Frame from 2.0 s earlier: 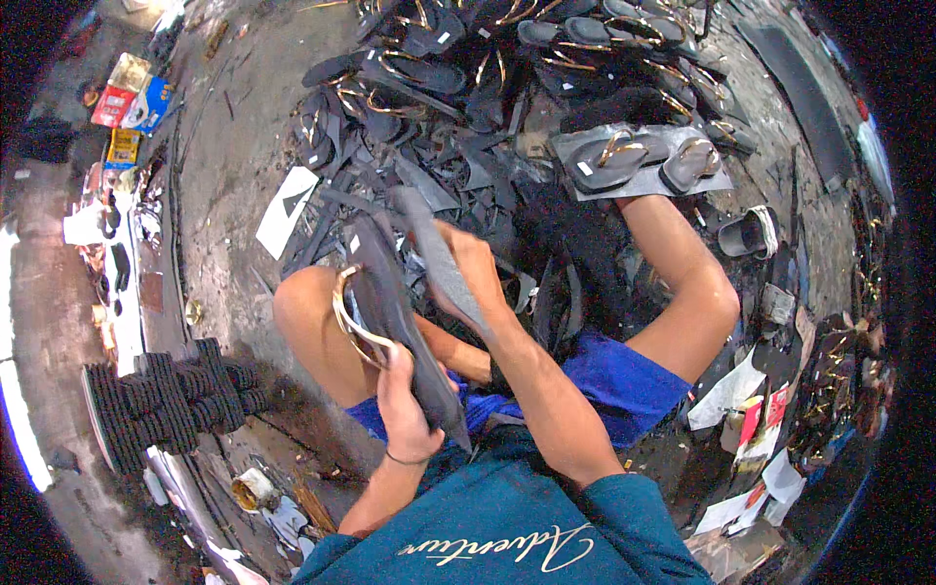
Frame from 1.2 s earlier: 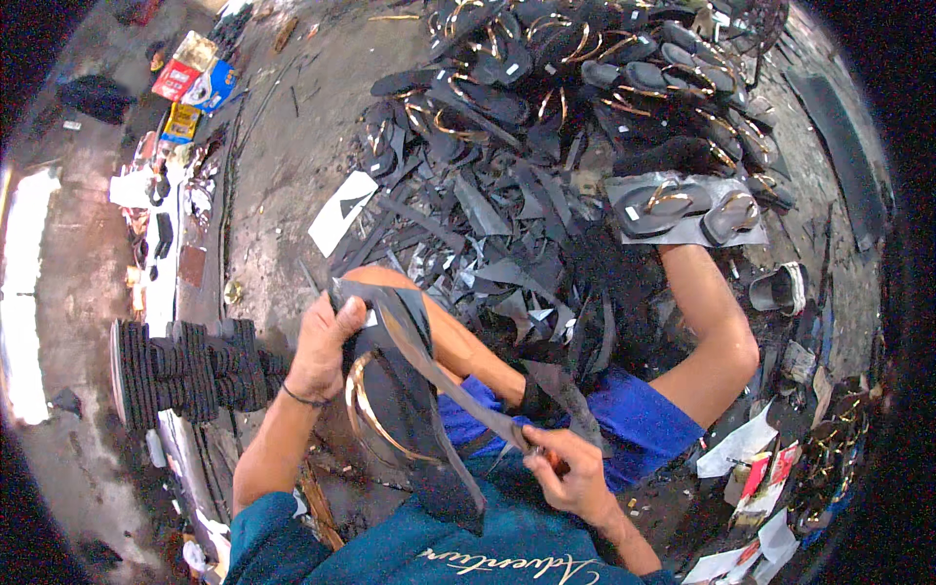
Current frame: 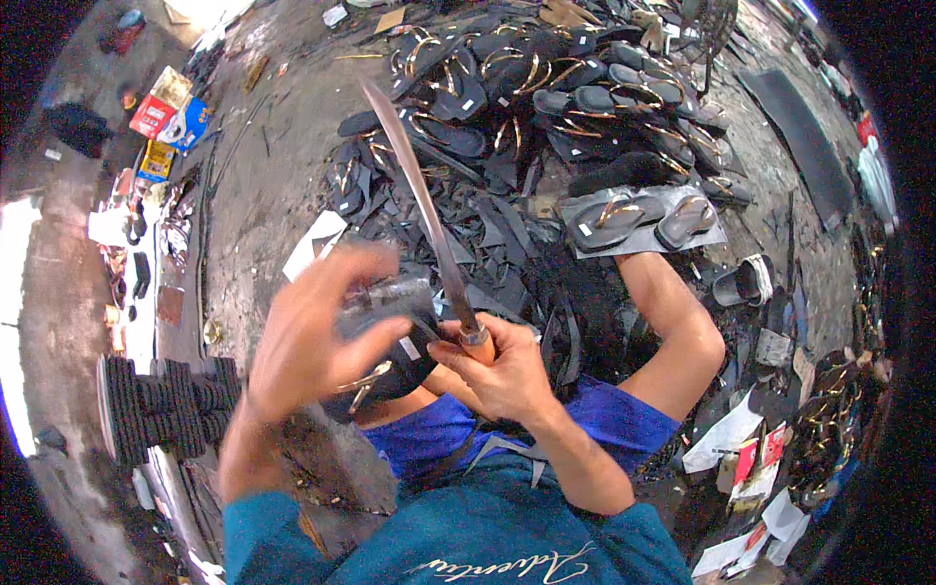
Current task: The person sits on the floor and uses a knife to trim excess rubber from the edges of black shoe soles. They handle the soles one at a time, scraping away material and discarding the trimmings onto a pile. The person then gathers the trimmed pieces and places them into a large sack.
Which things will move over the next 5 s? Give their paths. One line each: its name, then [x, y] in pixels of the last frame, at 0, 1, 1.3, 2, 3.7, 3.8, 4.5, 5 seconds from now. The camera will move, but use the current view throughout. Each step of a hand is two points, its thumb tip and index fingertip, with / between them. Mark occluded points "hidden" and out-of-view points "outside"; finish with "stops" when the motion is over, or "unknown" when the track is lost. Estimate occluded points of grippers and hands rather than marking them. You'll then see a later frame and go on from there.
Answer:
long knife with orange handle: [436, 241] [504, 338] [511, 324] [428, 407] [452, 281] [470, 294] [432, 424] [393, 411]
black flip-flop with gold straps: [380, 351] [427, 338] [416, 373] [395, 403] [399, 437] [387, 438] [387, 464] [410, 472]
left hand: [410, 379]/[406, 299] [431, 337]/[452, 328] [414, 374]/[443, 365] [399, 419]/[421, 405] [369, 372]/[387, 368] [355, 366]/[377, 364] [369, 412]/[385, 396] [433, 442]/[438, 407]
right hand: [433, 356]/[442, 336] [540, 409]/[548, 390] [553, 412]/[555, 390] [481, 450]/[485, 430] [490, 392]/[491, 363] [516, 396]/[518, 363] [519, 459]/[519, 431] [479, 425]/[473, 392]

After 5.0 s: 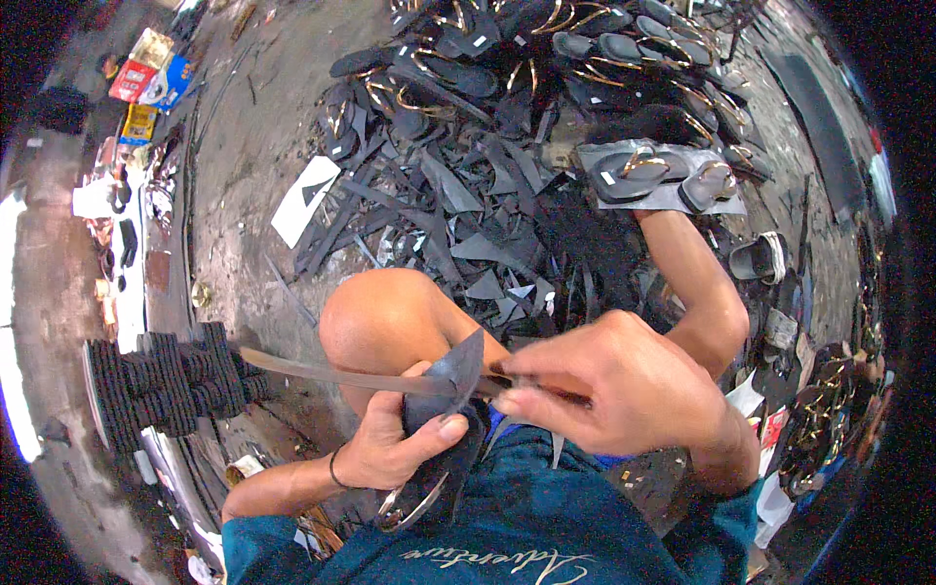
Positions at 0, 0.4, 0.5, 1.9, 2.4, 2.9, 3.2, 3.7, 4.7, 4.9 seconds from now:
long knife with orange handle: [417, 386] [453, 230] [455, 253] [665, 286] [666, 280] [640, 282] [645, 243] [625, 221] [568, 167] [569, 183]
black flip-flop with gold straps: [431, 453] [406, 318] [415, 329] hidden hidden hidden hidden hidden hidden hidden
black flip-flop with gold straps: [638, 174] [638, 174] [638, 174] [635, 179] [611, 233] [616, 255] [627, 258] [623, 263] [491, 308] [534, 364]
black flip-flop with gold straps: [708, 186] [708, 186] [708, 186] [701, 182] [671, 198] [671, 208] [672, 212] [666, 211] [620, 214] [620, 214]
left hand: [460, 420]/[463, 377] [449, 481]/[464, 420] [410, 348]/[458, 316] [602, 166]/[606, 183] [566, 254]/[578, 249] [588, 286]/[592, 281] [603, 298]/[609, 292] [600, 301]/[605, 294] [459, 387]/[432, 351] [427, 353]/[422, 301]
right hand: [519, 406]/[512, 365] [532, 354]/[536, 275] [525, 367]/[546, 289] [625, 352]/[635, 329] [626, 346]/[632, 329] [607, 345]/[616, 344] [608, 314]/[615, 316] [607, 296]/[623, 286] [552, 225]/[528, 241] [541, 290]/[551, 296]

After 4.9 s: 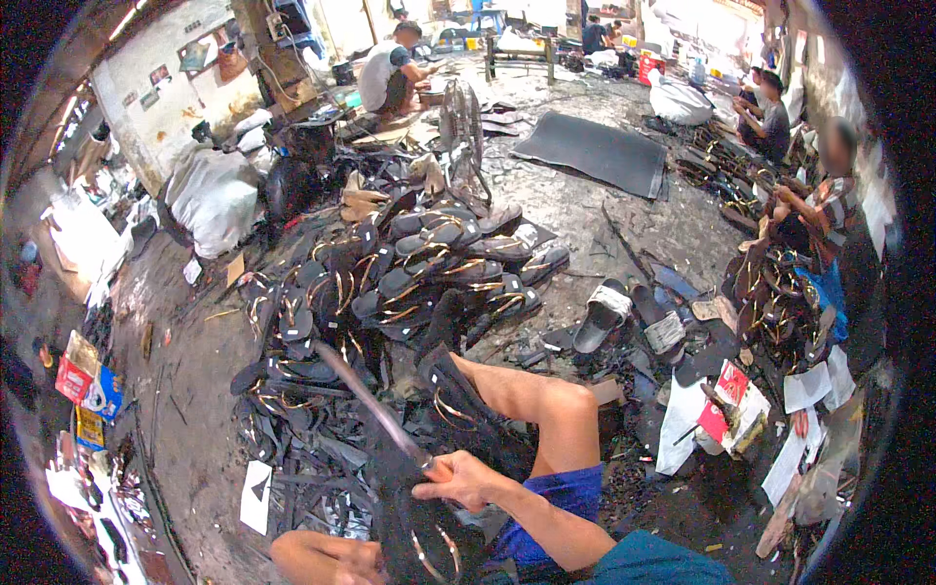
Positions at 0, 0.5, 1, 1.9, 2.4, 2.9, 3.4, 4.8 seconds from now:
long knife with orange handle: [388, 418] [381, 483] [435, 578] outside [356, 503] [407, 559] [409, 573] outside
black flip-flop with gold straps: [424, 534] [419, 557] outside outside [347, 548] [365, 555] [369, 565] outside
left hand: [362, 560]/[348, 534] [390, 518]/[371, 501] outside/[354, 576] outside [347, 555]/[372, 533] [376, 564]/[389, 551] [378, 576]/[391, 562] [303, 573]/[310, 566]
right hand: [412, 491]/[429, 489] [405, 515]/[421, 498] outside/[488, 573] [431, 583]/[425, 572] [433, 552]/[426, 524] [497, 581]/[479, 557] outside/[470, 568] outside/[468, 578]

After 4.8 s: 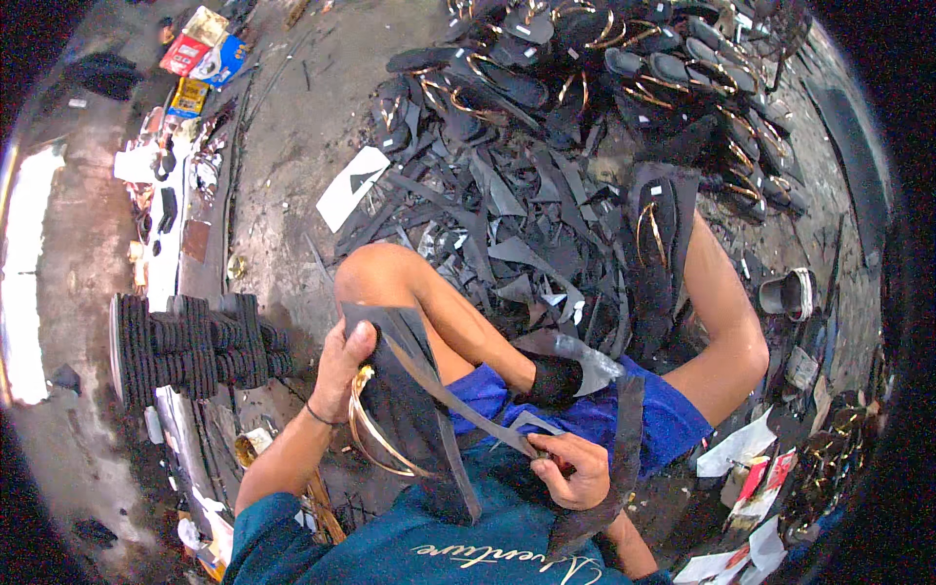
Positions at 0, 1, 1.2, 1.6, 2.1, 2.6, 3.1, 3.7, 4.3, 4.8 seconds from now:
long knife with orange handle: [475, 418] [607, 280] [576, 308] [542, 328] [550, 363] [557, 395] [510, 409] [469, 358] [466, 351] [441, 308]
black flip-flop with gold straps: [407, 417] [459, 252] [486, 263] [477, 266] [485, 320] [469, 316] [446, 356] [434, 341] [437, 343] [433, 335]
left hand: [366, 326]/[378, 313] [495, 257]/[500, 250] [518, 259]/[529, 259] [493, 266]/[527, 259] [506, 345]/[523, 328] [473, 335]/[492, 332] [452, 406]/[471, 388] [430, 365]/[452, 354] [435, 376]/[455, 372] [421, 370]/[445, 364]
right hand: [532, 462]/[535, 436] [626, 380]/[636, 354] [592, 395]/[609, 372] [560, 400]/[574, 377] [597, 283]/[597, 264] [589, 463]/[601, 441] [552, 469]/[561, 447] [510, 427]/[521, 401] [506, 398]/[515, 380] [487, 362]/[494, 341]

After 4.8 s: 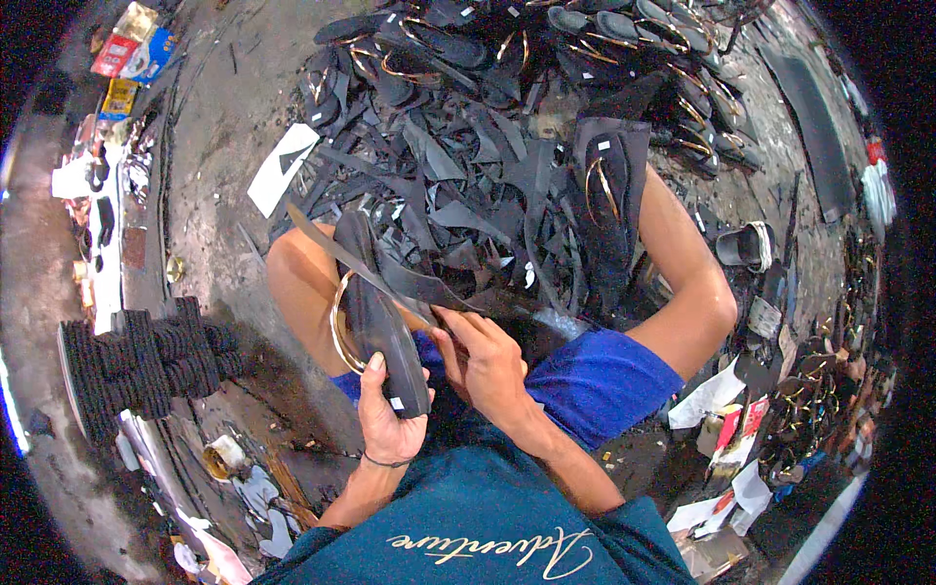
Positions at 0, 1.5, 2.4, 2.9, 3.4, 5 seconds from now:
long knife with orange handle: [383, 284] [752, 340] hidden hidden [721, 138] [437, 369]
black flip-flop with gold straps: [607, 190] [607, 190] [570, 180] [548, 208] [479, 358] [385, 420]
left hand: [369, 354]/[395, 345] [469, 145]/[481, 148] [560, 218]/[578, 207] [523, 191]/[556, 171] [455, 265]/[455, 240] [414, 406]/[425, 358]
right hand: [439, 337]/[443, 314] [747, 361]/[725, 341] [651, 349]/[674, 342] [623, 370]/[643, 355] [672, 184]/[626, 165] [543, 421]/[544, 385]

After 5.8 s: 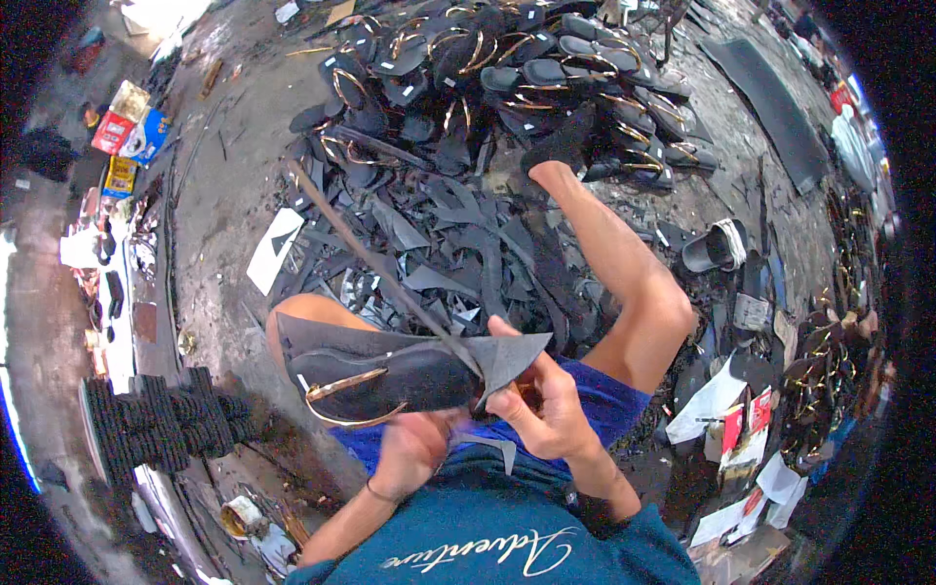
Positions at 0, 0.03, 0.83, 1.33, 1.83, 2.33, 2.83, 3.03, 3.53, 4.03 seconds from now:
long knife with orange handle: [409, 303] [408, 299] [397, 342] [460, 269] [438, 395] [361, 312] [453, 254] [400, 267] [405, 410] [406, 279]
black flip-flop with gold straps: [383, 377] [382, 374] [373, 328] [381, 300] [367, 320] [359, 317] [405, 368] [400, 384] [355, 410] [379, 409]
left hand: [391, 446]/[428, 409] [376, 393]/[411, 361] [404, 365]/[417, 345] [379, 306]/[412, 314] [376, 351]/[403, 345] [354, 346]/[392, 358] [438, 431]/[426, 404] [390, 352]/[385, 322] [305, 348]/[342, 342] [354, 376]/[335, 342]
right hand: [494, 391]/[499, 322] [490, 399]/[498, 328] [458, 377]/[459, 351] [496, 372]/[510, 339] [495, 442]/[499, 420] [426, 359]/[423, 326] [433, 347]/[446, 349] [430, 363]/[448, 327] [476, 465]/[472, 437] [420, 323]/[422, 302]

